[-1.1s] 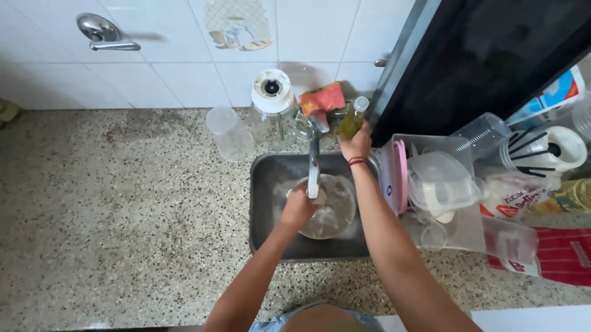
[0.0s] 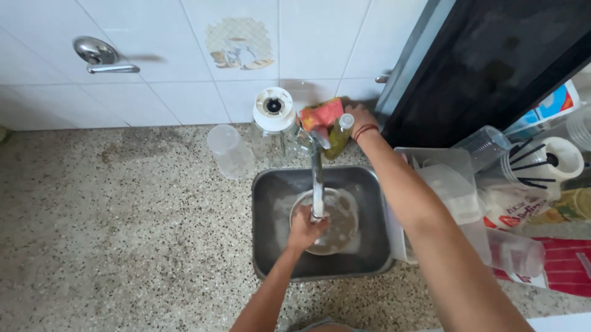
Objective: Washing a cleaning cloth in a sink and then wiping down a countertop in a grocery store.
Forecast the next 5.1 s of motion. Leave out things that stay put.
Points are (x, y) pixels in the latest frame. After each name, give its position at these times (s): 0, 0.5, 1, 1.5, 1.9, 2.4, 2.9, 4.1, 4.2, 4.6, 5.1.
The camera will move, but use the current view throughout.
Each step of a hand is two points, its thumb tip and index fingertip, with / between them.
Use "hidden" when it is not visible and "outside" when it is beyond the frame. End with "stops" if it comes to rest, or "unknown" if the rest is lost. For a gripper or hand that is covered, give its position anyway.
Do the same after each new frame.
beige cleaning cloth: (314, 219) (314, 223) (297, 229) (300, 244) (313, 255) (283, 260) (305, 262) (313, 253) (311, 246) (310, 217) (316, 211)
green dish soap bottle: hidden (342, 100) (360, 186) (356, 195) (364, 200) (359, 199) (356, 199) (340, 193) (336, 183) (347, 69) (327, 102)
left hand: (327, 221)/(321, 216) (326, 220)/(320, 218) (304, 225)/(290, 204) (320, 238)/(312, 223) (303, 238)/(313, 228) (324, 242)/(314, 226) (287, 226)/(309, 227) (305, 239)/(311, 237) (306, 237)/(308, 235) (320, 223)/(317, 215) (327, 215)/(318, 207)
right hand: (350, 120)/(348, 113) (350, 105)/(358, 83) (362, 191)/(399, 157) (338, 190)/(358, 175) (345, 196)/(373, 181) (333, 194)/(375, 187) (317, 204)/(352, 187) (312, 183)/(332, 185) (304, 180)/(328, 177) (329, 96)/(350, 65) (347, 97)/(350, 87)

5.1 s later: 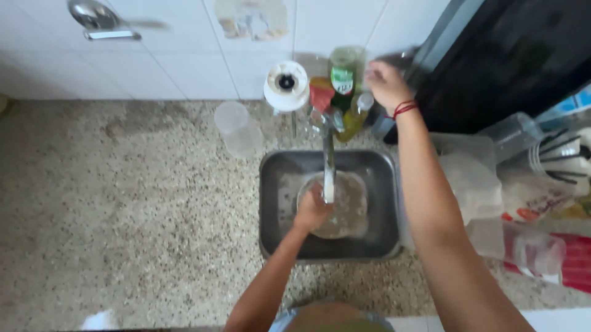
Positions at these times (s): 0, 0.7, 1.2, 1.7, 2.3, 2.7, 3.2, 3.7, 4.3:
beige cleaning cloth: (323, 199) (312, 214) (300, 223) (317, 202) (320, 223) (307, 236) (299, 226) (299, 220) (299, 230)
left hand: (334, 205)/(325, 196) (295, 179)/(304, 196) (300, 191)/(316, 190) (318, 199)/(327, 205) (316, 206)/(313, 214) (305, 230)/(295, 234) (303, 215)/(296, 217) (302, 210)/(295, 208) (308, 230)/(302, 226)
right hand: (363, 79)/(367, 68) (303, 212)/(305, 203) (290, 242)/(302, 206) (309, 213)/(314, 192) (322, 202)/(317, 207) (340, 160)/(336, 140) (328, 234)/(322, 219) (295, 219)/(293, 213) (285, 235)/(297, 220)

